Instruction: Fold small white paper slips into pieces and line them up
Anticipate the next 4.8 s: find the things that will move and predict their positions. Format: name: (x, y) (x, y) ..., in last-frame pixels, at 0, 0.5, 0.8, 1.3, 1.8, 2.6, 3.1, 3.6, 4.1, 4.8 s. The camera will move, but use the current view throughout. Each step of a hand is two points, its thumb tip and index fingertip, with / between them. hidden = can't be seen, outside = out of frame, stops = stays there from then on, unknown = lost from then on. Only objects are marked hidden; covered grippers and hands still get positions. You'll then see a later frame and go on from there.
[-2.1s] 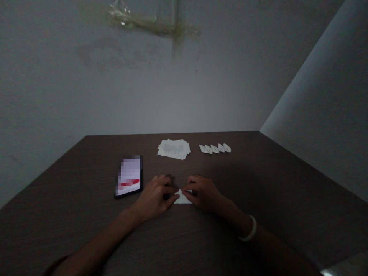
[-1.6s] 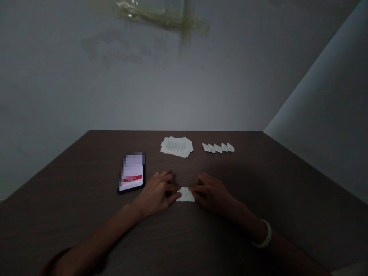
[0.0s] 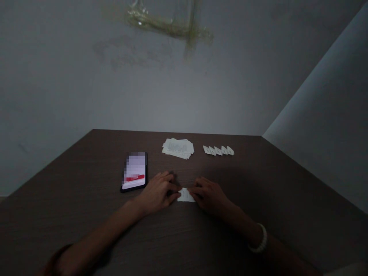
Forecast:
left hand: (179, 195)/(182, 190) (179, 195)/(182, 191) (181, 201)/(181, 191) (181, 200)/(181, 191) (179, 192)/(179, 192) (178, 197)/(183, 198) (173, 198)/(182, 197) (176, 202)/(180, 198) stops
right hand: (192, 192)/(190, 193) (195, 194)/(184, 191) (206, 195)/(195, 191) (194, 198)/(189, 194) (192, 197)/(191, 196) (194, 190)/(193, 175) (192, 196)/(190, 192) (192, 198)/(189, 188) (192, 197)/(189, 188) (191, 198)/(188, 184)

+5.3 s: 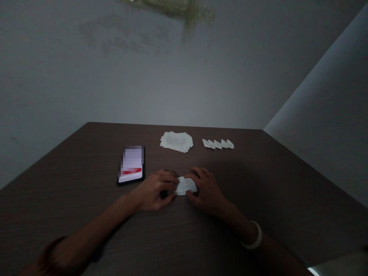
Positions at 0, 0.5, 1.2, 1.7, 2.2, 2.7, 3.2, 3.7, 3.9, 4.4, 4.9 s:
left hand: (174, 196)/(178, 195) (174, 196)/(178, 195) (179, 188)/(179, 189) (181, 183)/(178, 187) (181, 182)/(177, 185) (180, 183)/(178, 184) (181, 183)/(178, 185) (180, 184)/(178, 183) (180, 183)/(178, 183) (180, 183)/(178, 183) (173, 180)/(176, 182)
right hand: (189, 192)/(185, 178) (189, 192)/(185, 178) (189, 192)/(186, 177) (189, 193)/(186, 178) (188, 192)/(186, 178) (189, 191)/(186, 177) (186, 190)/(187, 178) (186, 191)/(185, 177) (187, 191)/(182, 183) (186, 191)/(182, 183) (187, 193)/(182, 186)

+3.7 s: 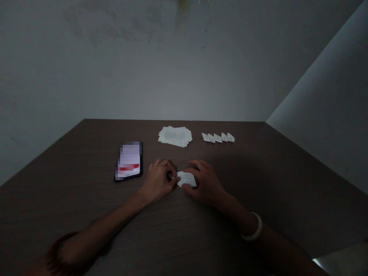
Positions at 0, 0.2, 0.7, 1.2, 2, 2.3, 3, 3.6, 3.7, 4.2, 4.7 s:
left hand: (178, 179)/(176, 178) (178, 178)/(176, 178) (178, 178)/(176, 178) (171, 176)/(174, 178) (172, 176)/(174, 177) (172, 175)/(174, 177) (178, 185)/(175, 174) (170, 175)/(173, 174) (169, 175)/(173, 175) (168, 176)/(173, 166) (168, 176)/(173, 165)
right hand: (184, 186)/(183, 172) (185, 186)/(180, 178) (184, 186)/(180, 178) (185, 188)/(180, 181) (187, 195)/(181, 194) (189, 200)/(181, 196) (193, 200)/(180, 196) (192, 198)/(180, 197) (191, 197)/(179, 195) (187, 199)/(172, 187) (189, 199)/(174, 191)

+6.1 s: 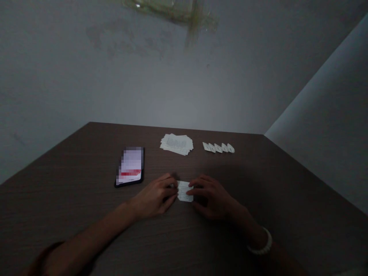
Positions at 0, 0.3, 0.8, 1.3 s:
left hand: (176, 194)/(179, 198) (181, 203)/(180, 200) (182, 203)/(179, 198) (182, 198)/(178, 197)

